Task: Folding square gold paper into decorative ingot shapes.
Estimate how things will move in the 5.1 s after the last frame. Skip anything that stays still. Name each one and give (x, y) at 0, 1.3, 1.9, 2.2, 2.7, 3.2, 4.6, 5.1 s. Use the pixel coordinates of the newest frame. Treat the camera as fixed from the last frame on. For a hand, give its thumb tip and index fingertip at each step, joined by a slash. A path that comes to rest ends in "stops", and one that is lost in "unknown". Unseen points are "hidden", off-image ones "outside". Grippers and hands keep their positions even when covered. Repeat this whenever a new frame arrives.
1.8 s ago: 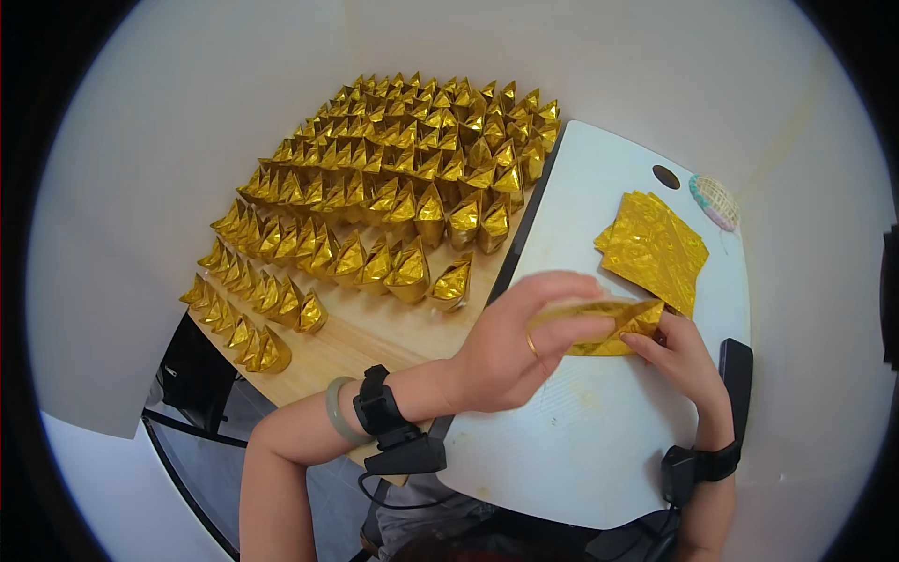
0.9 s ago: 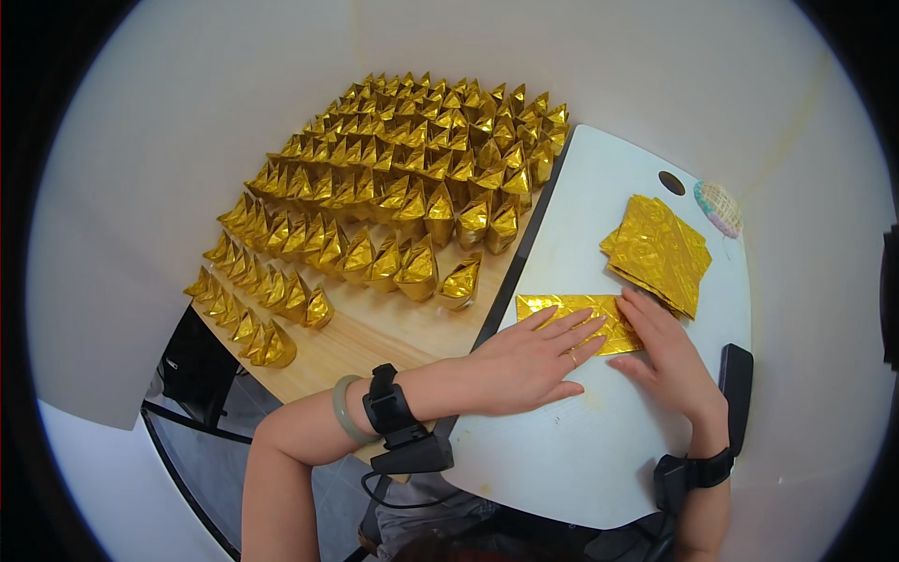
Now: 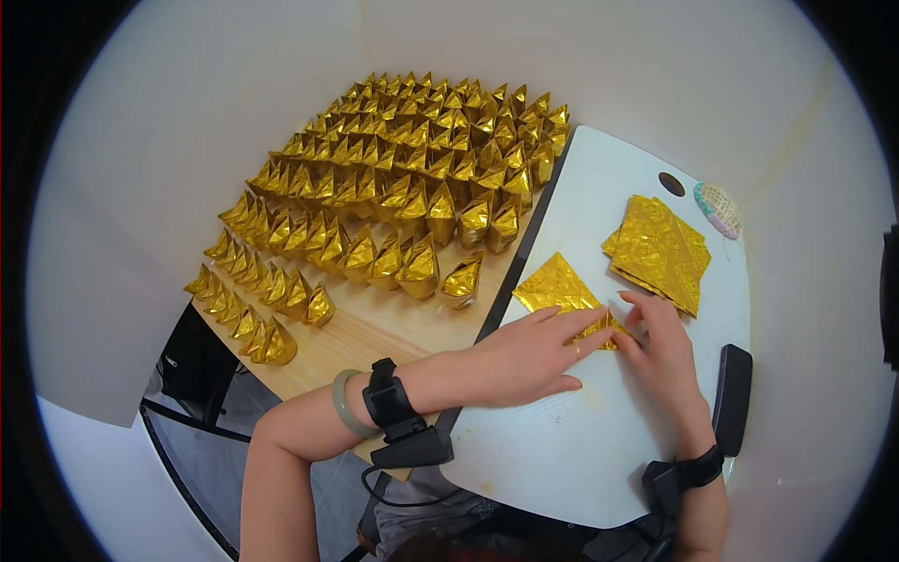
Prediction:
gold foil paper sheet: (576, 305) (599, 340) (588, 348) (592, 343) (600, 341) (598, 321) (588, 335) (587, 342)
left hand: (575, 373)/(599, 329) (563, 347)/(578, 335) (567, 361)/(587, 346) (568, 360)/(590, 346) (567, 351)/(589, 331) (562, 359)/(581, 311) (571, 360)/(569, 334) (567, 344)/(566, 330)
right hand: (616, 343)/(622, 306) (652, 346)/(643, 329) (574, 382)/(597, 304) (597, 361)/(605, 302) (626, 354)/(629, 325) (603, 368)/(615, 306) (603, 366)/(609, 340) (607, 347)/(610, 339)

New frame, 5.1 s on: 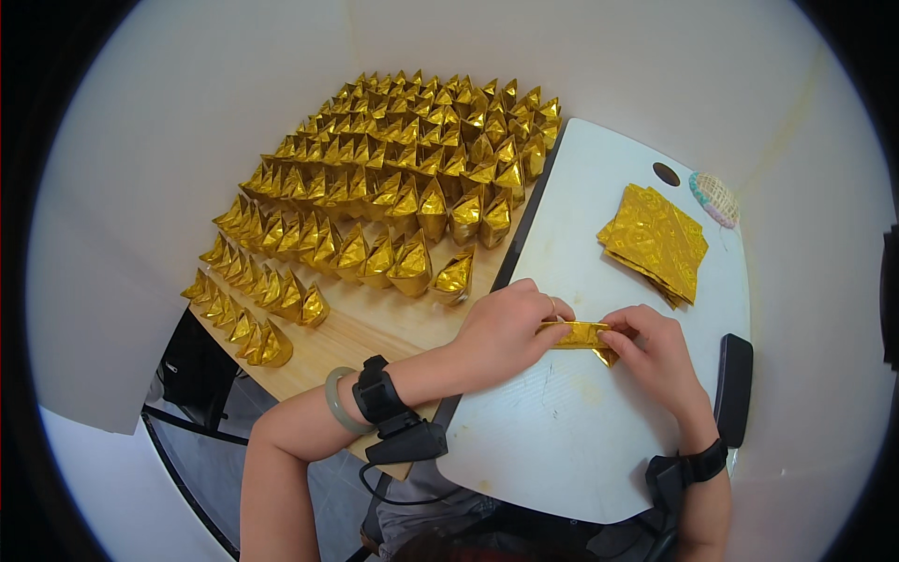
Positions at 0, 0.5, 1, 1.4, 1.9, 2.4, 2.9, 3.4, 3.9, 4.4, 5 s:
gold foil paper sheet: (583, 336) (587, 344) (598, 340) (599, 334) (593, 340) (586, 342) (584, 344) (585, 342) (582, 350) (566, 360) (571, 385)
left hand: (563, 339)/(562, 324) (561, 348)/(571, 340) (561, 355)/(573, 349) (554, 352)/(581, 340) (555, 352)/(585, 340) (561, 353)/(581, 323) (561, 350)/(586, 313) (563, 352)/(598, 343) (566, 347)/(593, 300) (563, 352)/(581, 317) (563, 360)/(573, 339)
right hand: (603, 340)/(606, 332) (602, 340)/(606, 319) (626, 321)/(644, 302) (622, 327)/(635, 293) (614, 335)/(617, 312) (619, 343)/(616, 336) (613, 350)/(614, 331) (607, 340)/(618, 317) (603, 353)/(610, 311) (589, 364)/(600, 313) (579, 359)/(595, 290)

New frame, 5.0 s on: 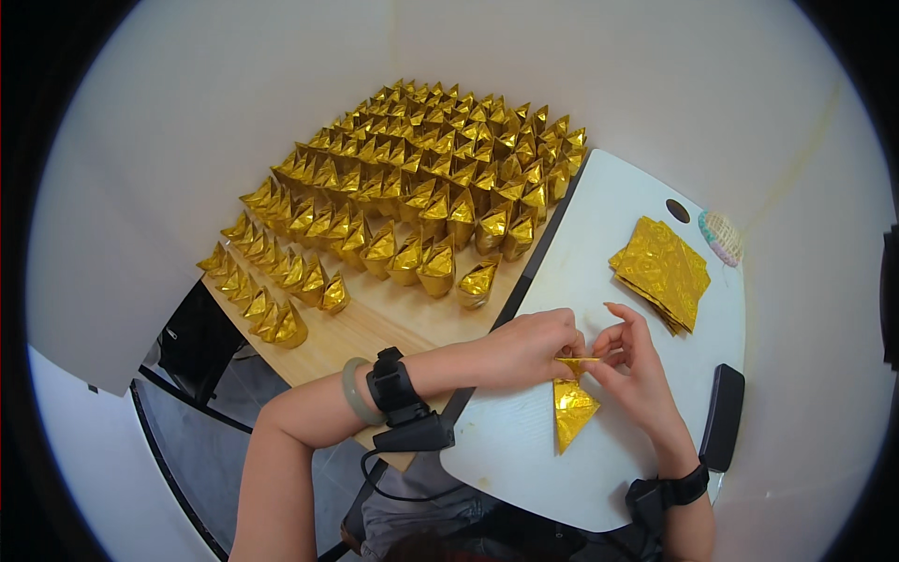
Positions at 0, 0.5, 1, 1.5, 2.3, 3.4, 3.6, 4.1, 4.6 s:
gold foil paper sheet: (572, 398) (591, 355) (600, 349) (583, 350) (585, 349) (580, 361) (587, 358) (588, 364) (605, 353)
left hand: (566, 373)/(578, 354) (562, 343)/(572, 347) (569, 367)/(591, 347) (565, 354)/(582, 337) (572, 365)/(580, 338) (573, 366)/(584, 347) (581, 363)/(591, 344) (594, 359)/(595, 343) (596, 370)/(595, 358)
right hand: (581, 373)/(603, 310) (622, 362)/(606, 345) (634, 336)/(641, 320) (611, 359)/(606, 347) (606, 365)/(607, 354) (589, 372)/(602, 348) (587, 371)/(599, 362) (594, 352)/(599, 350) (609, 347)/(611, 349)

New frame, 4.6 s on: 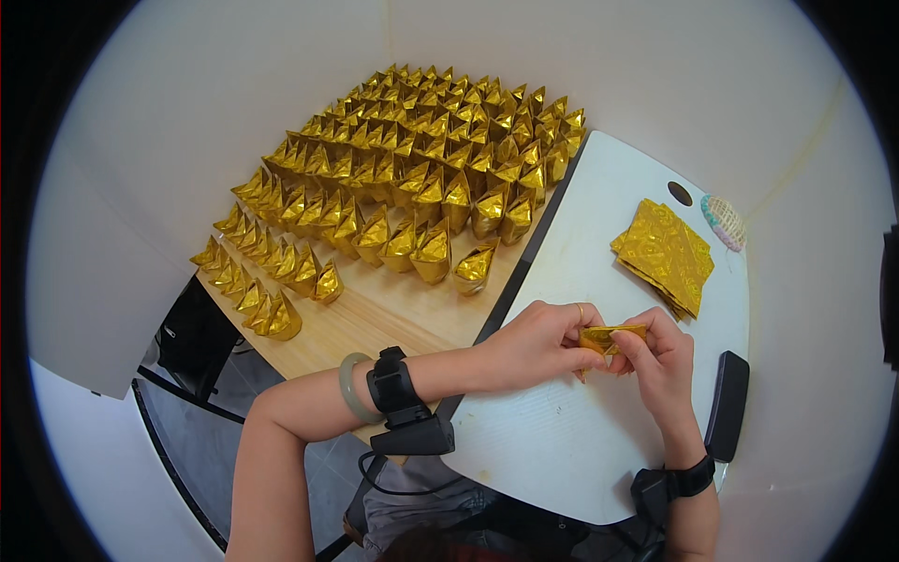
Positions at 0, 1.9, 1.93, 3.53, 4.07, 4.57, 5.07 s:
gold foil paper sheet: (608, 340) (616, 330) (614, 328) (594, 326) (600, 336) (596, 331) (512, 344)
left hand: (598, 358)/(598, 345) (602, 328)/(602, 316) (601, 326)/(599, 313) (577, 317)/(588, 306) (564, 324)/(599, 316) (572, 336)/(588, 327) (468, 364)/(475, 353)
right hand: (612, 334)/(614, 336) (639, 315)/(616, 311) (633, 317)/(610, 310) (623, 311)/(611, 309) (642, 340)/(635, 321) (621, 350)/(619, 335) (647, 334)/(642, 312)

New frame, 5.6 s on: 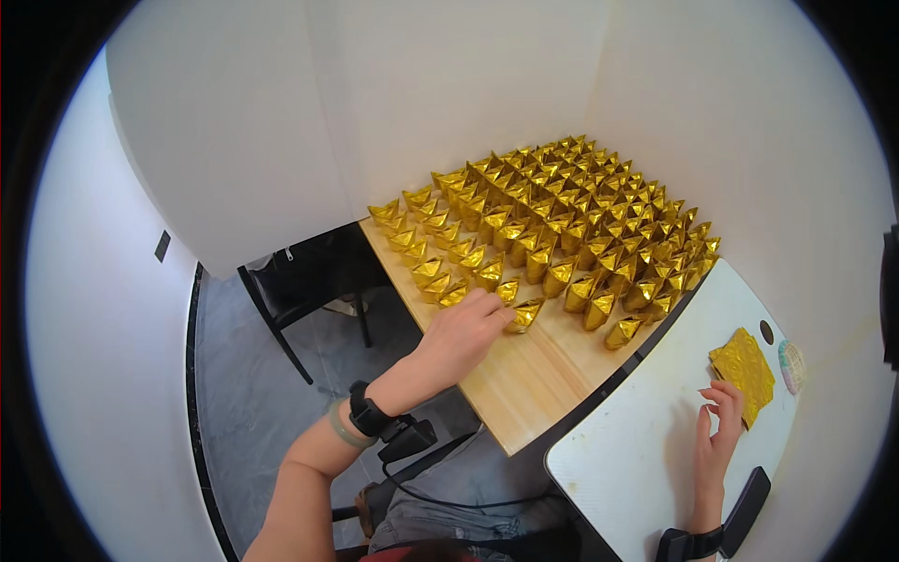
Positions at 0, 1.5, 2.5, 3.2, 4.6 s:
gold foil paper sheet: (743, 372) (743, 375) (742, 377) (734, 385) (726, 411)
left hand: (496, 330)/(506, 317) (706, 423)/(722, 386) (691, 388)/(701, 388) (673, 385)/(708, 355) (680, 406)/(704, 405)
right hand: (705, 414)/(705, 398) (726, 418)/(735, 402) (706, 434)/(726, 409) (705, 427)/(727, 404) (735, 430)/(732, 413)

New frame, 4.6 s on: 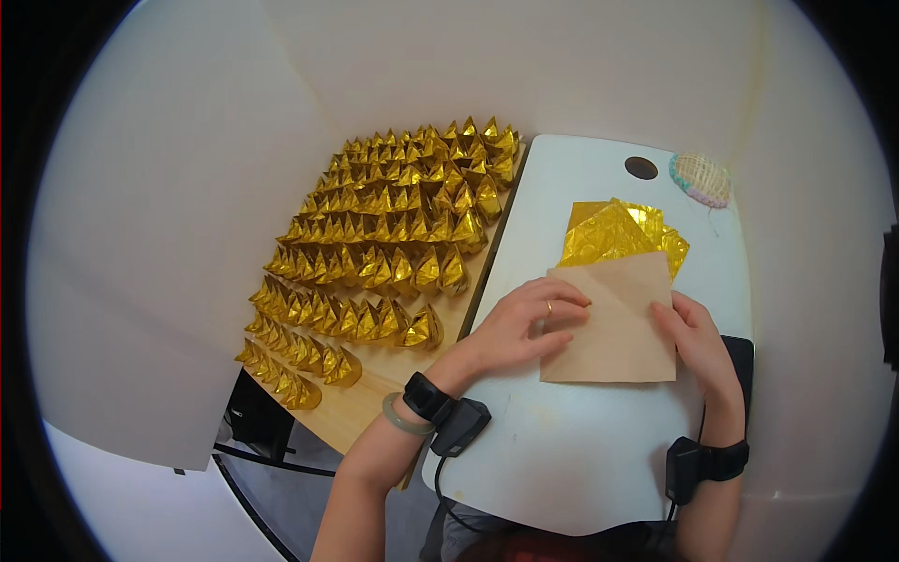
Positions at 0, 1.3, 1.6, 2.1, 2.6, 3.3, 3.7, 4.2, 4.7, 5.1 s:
gold foil paper sheet: (610, 319) (617, 312) (608, 341) (599, 336) (596, 345) (590, 328) (592, 337) (600, 339) (596, 336) (599, 345)
left hand: (556, 341)/(585, 323) (556, 332)/(578, 317) (573, 349)/(586, 327) (566, 345)/(586, 315) (574, 361)/(582, 351) (576, 358)/(571, 345) (572, 359)/(572, 348) (564, 353)/(576, 347) (556, 369)/(576, 362) (548, 378)/(569, 370)
right hand: (653, 316)/(643, 294) (670, 321)/(650, 300) (639, 369)/(635, 305) (644, 333)/(654, 286) (637, 393)/(624, 347) (620, 355)/(622, 338) (605, 397)/(599, 383) (629, 336)/(638, 303) (631, 342)/(635, 308) (637, 321)/(635, 304)

